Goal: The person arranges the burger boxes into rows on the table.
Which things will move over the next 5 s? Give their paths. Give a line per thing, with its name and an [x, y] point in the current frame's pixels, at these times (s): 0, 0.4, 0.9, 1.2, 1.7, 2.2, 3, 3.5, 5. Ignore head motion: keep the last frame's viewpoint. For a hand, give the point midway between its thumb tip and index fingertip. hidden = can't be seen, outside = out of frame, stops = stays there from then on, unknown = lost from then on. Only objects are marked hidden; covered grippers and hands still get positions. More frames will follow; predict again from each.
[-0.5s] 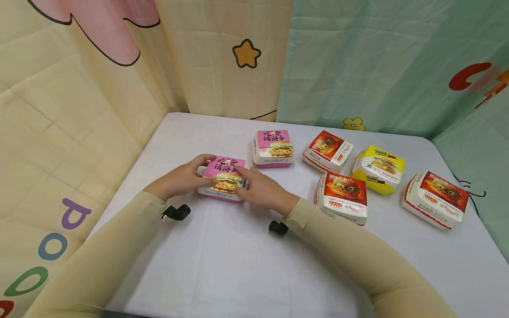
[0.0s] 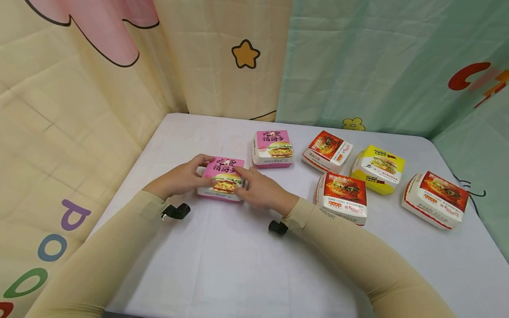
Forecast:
left hand: [213, 171] [213, 171] [213, 171] [213, 171] [213, 171] [213, 172] [213, 172] [211, 163] [255, 145]

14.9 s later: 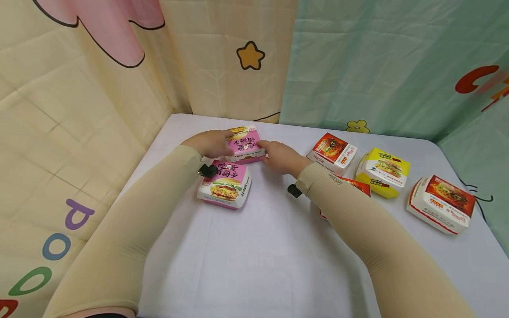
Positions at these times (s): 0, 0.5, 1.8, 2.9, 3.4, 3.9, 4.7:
right hand: [256, 152] [256, 152] [257, 151] [250, 148] [250, 148] [251, 148] [248, 144]

